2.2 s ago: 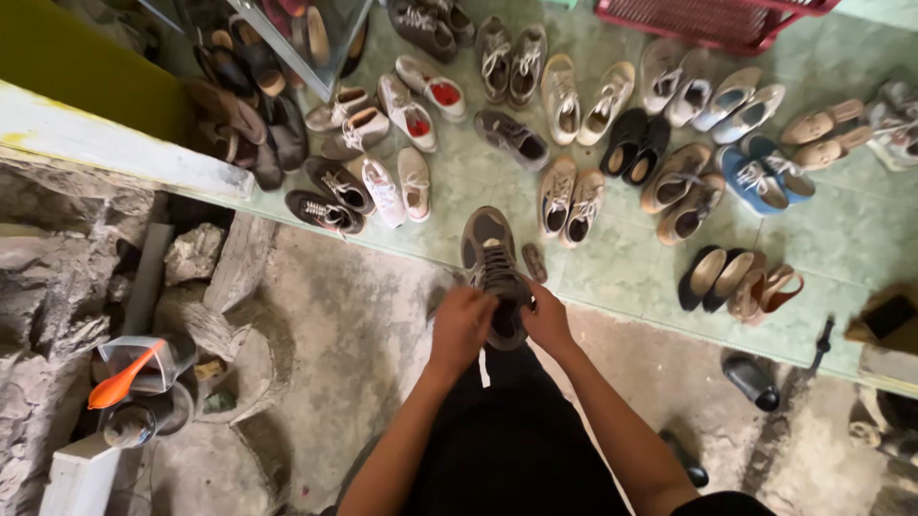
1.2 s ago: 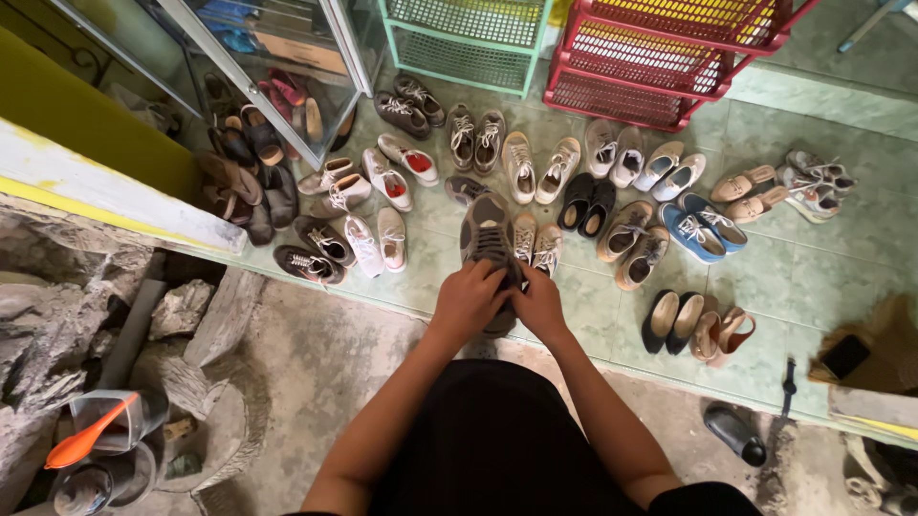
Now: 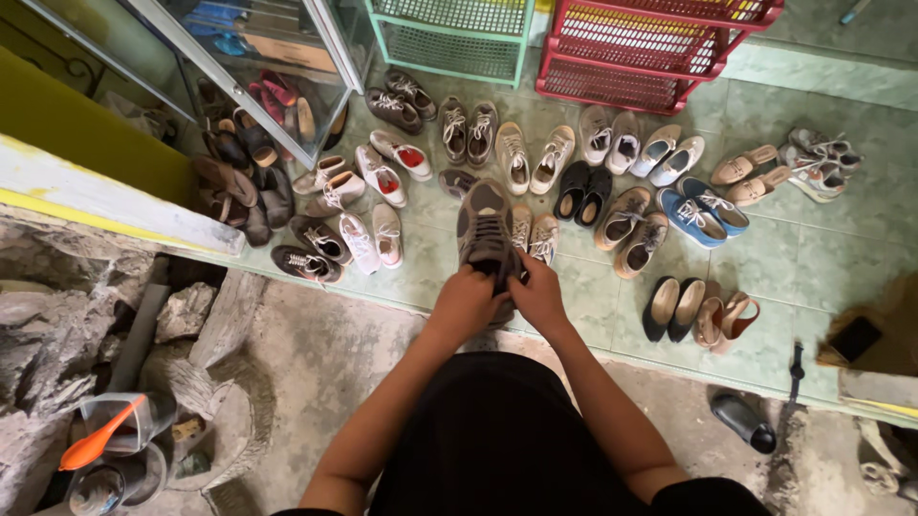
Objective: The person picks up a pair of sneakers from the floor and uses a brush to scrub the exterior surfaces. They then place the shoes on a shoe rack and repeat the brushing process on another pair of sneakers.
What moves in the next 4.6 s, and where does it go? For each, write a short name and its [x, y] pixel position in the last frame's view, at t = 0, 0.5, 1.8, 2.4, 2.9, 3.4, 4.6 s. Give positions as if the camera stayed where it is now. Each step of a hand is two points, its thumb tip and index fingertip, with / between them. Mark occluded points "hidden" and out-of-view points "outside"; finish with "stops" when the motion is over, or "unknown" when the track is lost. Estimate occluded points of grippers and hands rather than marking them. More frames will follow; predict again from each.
gray New Balance sneaker: [488, 244] [493, 243] [348, 184] [339, 181] [327, 184] [332, 183] outside
left hand: [508, 296]/[493, 286] [490, 274]/[497, 256] [365, 201]/[364, 191] [355, 203]/[357, 192] [347, 209]/[348, 198] [339, 220]/[317, 171] [405, 47]/[400, 32]
right hand: [512, 278]/[512, 245] [516, 279]/[516, 243] [389, 235]/[386, 219] [397, 216]/[403, 208] [383, 217]/[398, 193] [392, 221]/[397, 182] [456, 42]/[461, 41]

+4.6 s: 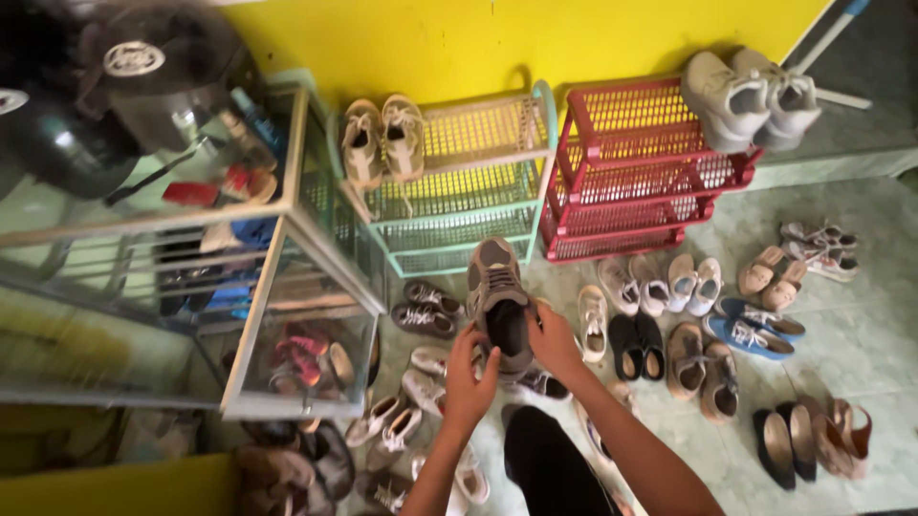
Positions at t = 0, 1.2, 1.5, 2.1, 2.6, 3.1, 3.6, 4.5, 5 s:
gray New Balance sneaker: [501, 304] [447, 164] [449, 167] [451, 144] stops
left hand: [497, 350]/[485, 334] [452, 188]/[448, 176] [453, 195]/[438, 170] [461, 315]/[449, 301] [455, 416]/[443, 407] outside/[440, 506] outside outside [561, 482]/[559, 474]
right hand: [526, 308]/[527, 300] [464, 163]/[467, 166] [461, 165]/[470, 158] [515, 288]/[516, 277] [515, 369]/[511, 353] [579, 463]/[574, 441] [607, 514]/[603, 494] [626, 502]/[621, 498] [582, 457]/[580, 445]

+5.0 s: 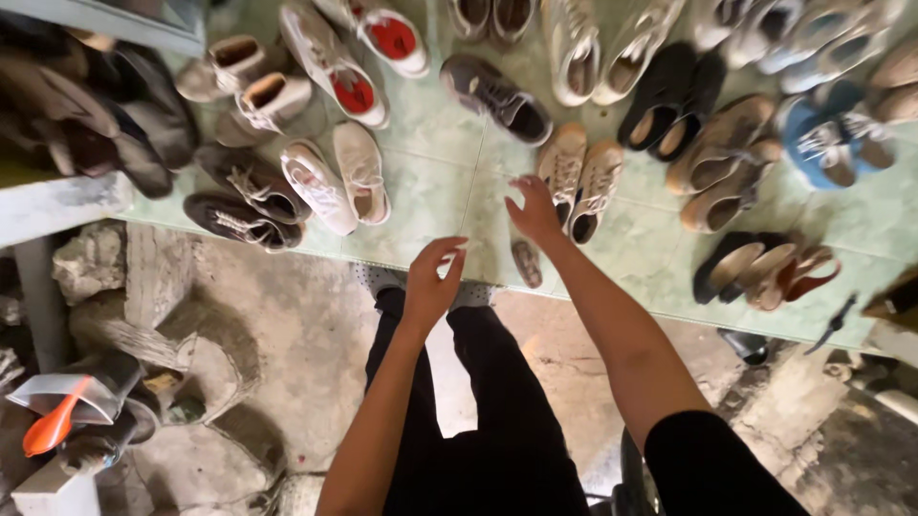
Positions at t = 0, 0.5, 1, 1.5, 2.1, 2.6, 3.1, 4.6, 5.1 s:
gray New Balance sneaker: [496, 100] [496, 100] [487, 152] [492, 257] [526, 363] [490, 345] [512, 356] [410, 372] [441, 330]
left hand: [462, 253]/[464, 239] [464, 239]/[463, 229] [468, 266]/[467, 254] [470, 357]/[478, 343] [508, 474]/[517, 446] [510, 468]/[508, 468] [533, 469]/[509, 460] [389, 469]/[401, 433] [428, 394]/[432, 374]
right hand: [507, 198]/[512, 181] [505, 166]/[504, 141] [511, 199]/[500, 191] [528, 311]/[522, 309] [571, 485]/[575, 489] outside [594, 506]/[669, 475] [517, 437]/[515, 405] [540, 328]/[538, 311]

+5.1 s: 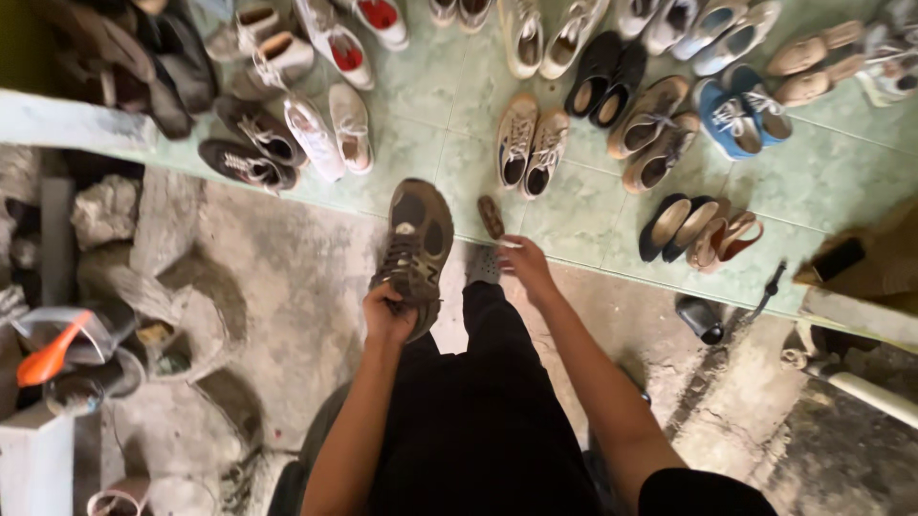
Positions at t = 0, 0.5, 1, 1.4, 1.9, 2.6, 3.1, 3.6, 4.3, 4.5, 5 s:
gray New Balance sneaker: [413, 258] [439, 209] [442, 206] [440, 201] [420, 249] [382, 299] [379, 276] [392, 274] [369, 289] [378, 293] [380, 296]
wooden shoe brush: [491, 216] [491, 216] [497, 197] [493, 193] [499, 236] [408, 424] [400, 408] [395, 437] [367, 479] [404, 445] [399, 490]
left hand: [394, 293]/[400, 276] [425, 256]/[432, 236] [426, 251]/[433, 219] [415, 239]/[427, 226] [393, 281]/[408, 256] [349, 343]/[385, 306] [372, 341]/[403, 313] [376, 338]/[407, 307] [310, 326]/[340, 298] [317, 325]/[342, 300] [319, 325]/[350, 296]
right hand: [504, 249]/[503, 239] [500, 221]/[515, 204] [494, 214]/[510, 202] [488, 215]/[489, 203] [522, 233]/[487, 235] [439, 353]/[463, 280] [426, 335]/[450, 280] [418, 356]/[442, 309] [386, 404]/[378, 380] [416, 374]/[421, 340] [409, 416]/[431, 369]

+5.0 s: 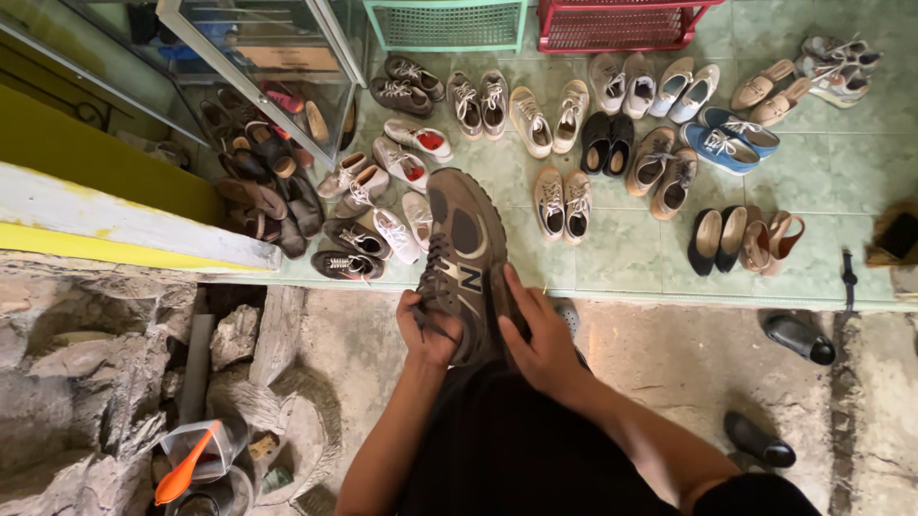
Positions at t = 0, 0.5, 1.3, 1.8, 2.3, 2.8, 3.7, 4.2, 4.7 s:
gray New Balance sneaker: [462, 264] [466, 255] [489, 264] [480, 277] [471, 285] [492, 282] [583, 233] [626, 222] [665, 219]
wooden shoe brush: [506, 302] [502, 284] [546, 238] [542, 237] [540, 241] [585, 234] [666, 215] [747, 210] [697, 224]
left hand: [418, 293]/[440, 268] [443, 308]/[462, 271] [463, 297]/[485, 282] [478, 300]/[493, 304] [501, 308]/[503, 300] [539, 307]/[532, 303] [626, 264]/[621, 254] [611, 220]/[607, 228] [662, 236]/[653, 224]
right hand: [502, 322]/[512, 267] [501, 304]/[511, 252] [532, 265]/[547, 215] [525, 261]/[536, 210] [527, 267]/[534, 214] [570, 255]/[577, 205] [652, 238]/[656, 185] [741, 209]/[767, 166] [695, 229]/[717, 191]

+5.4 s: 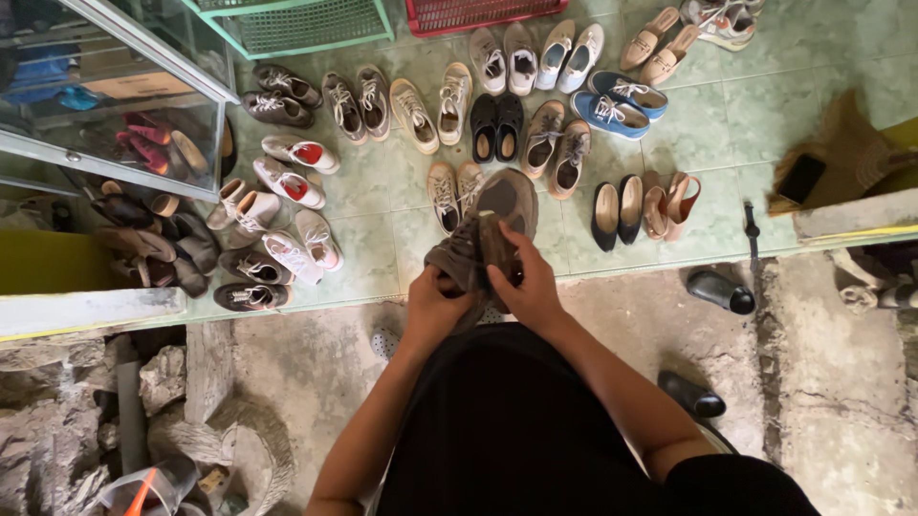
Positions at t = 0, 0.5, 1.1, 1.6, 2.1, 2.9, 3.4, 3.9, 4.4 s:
gray New Balance sneaker: [480, 247] [480, 245] [478, 244] [473, 251] [483, 247] [490, 253] [486, 251] [468, 223] [453, 210]
wooden shoe brush: [496, 255] [495, 282] [485, 296] [502, 263] [526, 252] [498, 297] [514, 264] [513, 241] [519, 253]
left hand: [478, 293]/[463, 267] [464, 268]/[465, 259] [454, 268]/[457, 255] [459, 281]/[460, 268] [472, 285]/[470, 271] [461, 257]/[461, 262] [455, 252]/[454, 257] [466, 263]/[461, 255] [459, 255]/[454, 250]
right hand: [492, 270]/[504, 228] [492, 305]/[492, 254] [490, 325]/[473, 278] [497, 292]/[495, 238] [513, 272]/[527, 212] [486, 321]/[486, 275] [505, 289]/[507, 236] [509, 244]/[524, 203] [509, 258]/[525, 214]

